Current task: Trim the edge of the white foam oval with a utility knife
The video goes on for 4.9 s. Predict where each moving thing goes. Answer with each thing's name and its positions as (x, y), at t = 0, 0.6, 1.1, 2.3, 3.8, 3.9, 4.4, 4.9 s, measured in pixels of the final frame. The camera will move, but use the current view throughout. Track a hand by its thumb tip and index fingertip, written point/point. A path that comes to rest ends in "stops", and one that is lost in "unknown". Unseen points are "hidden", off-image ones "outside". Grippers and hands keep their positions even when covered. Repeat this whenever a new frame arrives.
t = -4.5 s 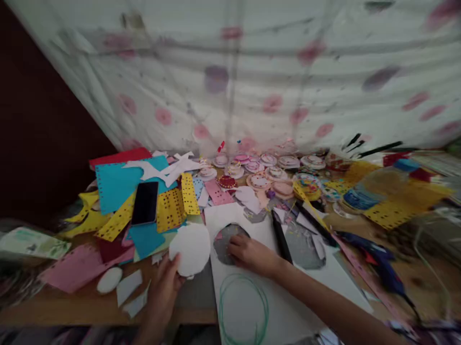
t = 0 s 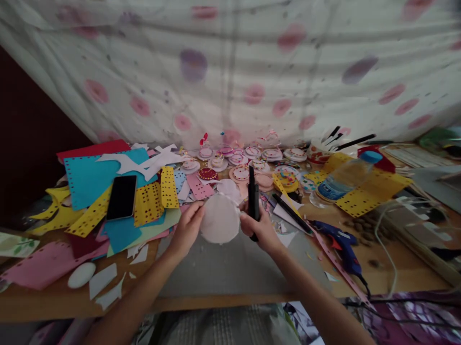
white foam oval: (220, 219) (227, 217) (211, 212) (210, 212) (211, 247) (210, 249) (215, 245) (216, 246)
black utility knife: (253, 202) (248, 204) hidden (237, 221) (238, 260) (242, 258) (235, 270) (240, 266)
left hand: (205, 207)/(210, 207) (236, 241)/(224, 196) (215, 238)/(216, 199) (216, 233)/(214, 197) (213, 253)/(220, 251) (214, 253)/(220, 247) (216, 252)/(222, 246) (214, 255)/(223, 243)

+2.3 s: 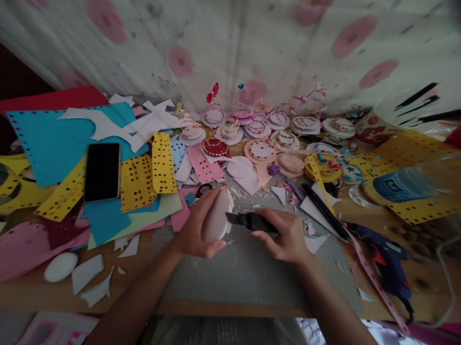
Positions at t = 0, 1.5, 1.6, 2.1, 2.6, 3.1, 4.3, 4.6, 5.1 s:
white foam oval: (218, 216) (218, 265) (216, 267) (223, 261) (226, 262) (230, 264) (239, 321) (243, 270) (241, 251)
black utility knife: (254, 222) (255, 282) (261, 280) (251, 298) (257, 291) (266, 289) (285, 272) (306, 271) (288, 263)
left hand: (225, 242)/(224, 188) (220, 266)/(229, 260) (221, 266)/(229, 255) (224, 265)/(232, 253) (221, 267)/(233, 250) (227, 270)/(240, 257) (254, 300)/(254, 273) (252, 260)/(253, 224) (261, 272)/(258, 241)
right hand: (251, 232)/(251, 218) (258, 296)/(253, 270) (262, 296)/(257, 268) (256, 315)/(246, 281) (262, 305)/(254, 275) (272, 306)/(262, 277) (266, 276)/(268, 265) (292, 263)/(290, 251) (297, 275)/(283, 241)

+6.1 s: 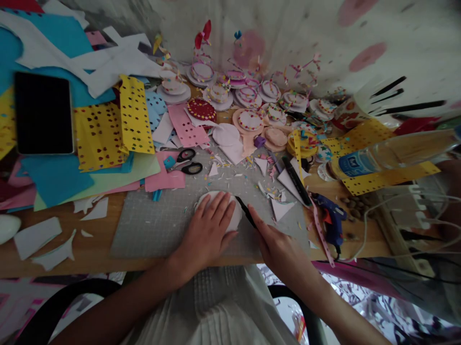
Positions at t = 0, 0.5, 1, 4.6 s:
white foam oval: (220, 212) (219, 212) (219, 213) (53, 255)
black utility knife: (251, 218) (250, 221) (254, 233) (286, 190)
right hand: (259, 233)/(249, 206) (259, 238)/(251, 212) (266, 251)/(256, 221) (257, 209)/(251, 203)

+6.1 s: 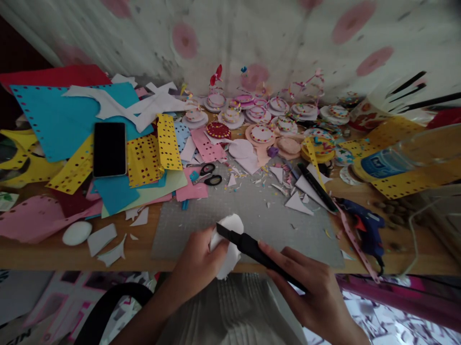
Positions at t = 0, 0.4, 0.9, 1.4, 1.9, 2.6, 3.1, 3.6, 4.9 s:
white foam oval: (226, 245) (224, 246) (235, 231) (234, 233) (228, 221) stops
black utility knife: (256, 252) (290, 231) (261, 214) (259, 218) (290, 206) (273, 220) (261, 216) (259, 218) (282, 242)
left hand: (229, 238)/(229, 248) (224, 240)/(221, 253) (224, 250)/(233, 226) (223, 248)/(234, 226) (226, 239)/(225, 211) (232, 240)/(242, 218) stops
right hand: (272, 270)/(259, 242) (293, 248)/(289, 222) (242, 232)/(253, 229) (242, 232)/(252, 227) (278, 211)/(278, 210) (280, 231)/(268, 207) (276, 227)/(259, 207) (278, 232)/(257, 210) (288, 253)/(280, 225)

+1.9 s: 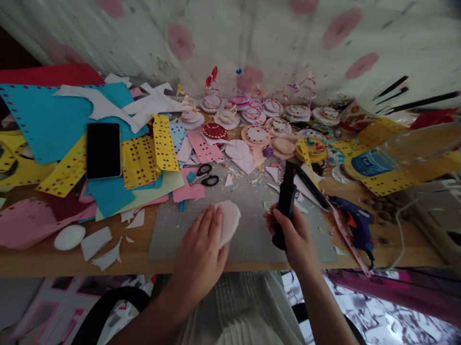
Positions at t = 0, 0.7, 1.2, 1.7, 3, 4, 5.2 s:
white foam oval: (225, 221) (225, 222) (224, 222) (224, 222) (224, 221) (229, 233) (225, 229)
black utility knife: (285, 205) (269, 220) (258, 216) (256, 217) (278, 241) (285, 210) (286, 208)
left hand: (224, 239)/(223, 211) (230, 240)/(239, 218) (231, 240)/(237, 217) (230, 239)/(238, 217) (231, 240)/(238, 217) (218, 245)/(204, 214) (222, 211)/(219, 198)
right hand: (274, 210)/(274, 209) (276, 230)/(265, 207) (272, 226)/(256, 206) (274, 231)/(254, 210) (284, 251)/(276, 223) (259, 226)/(259, 226) (287, 217)/(287, 204)

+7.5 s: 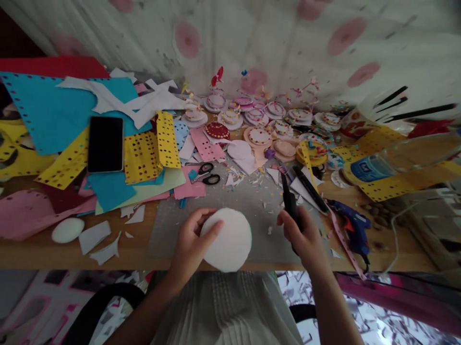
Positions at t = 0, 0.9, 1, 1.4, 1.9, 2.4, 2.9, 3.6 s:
white foam oval: (226, 240) (231, 235) (231, 235) (230, 238) (230, 240) (224, 226) (232, 220) (231, 220)
black utility knife: (290, 207) (254, 241) (253, 241) (255, 239) (274, 210) (279, 210) (272, 227) (263, 230)
left hand: (223, 222)/(217, 213) (229, 234)/(227, 247) (229, 235)/(228, 247) (234, 233)/(230, 249) (232, 236)/(222, 255) (227, 217)/(230, 194) (240, 232)/(239, 205) (240, 231)/(238, 204)
right hand: (278, 213)/(280, 217) (253, 250)/(254, 238) (252, 251)/(254, 239) (254, 246)/(256, 233) (270, 219)/(275, 215) (279, 215)/(277, 214) (277, 238)/(266, 212) (272, 241)/(255, 215)

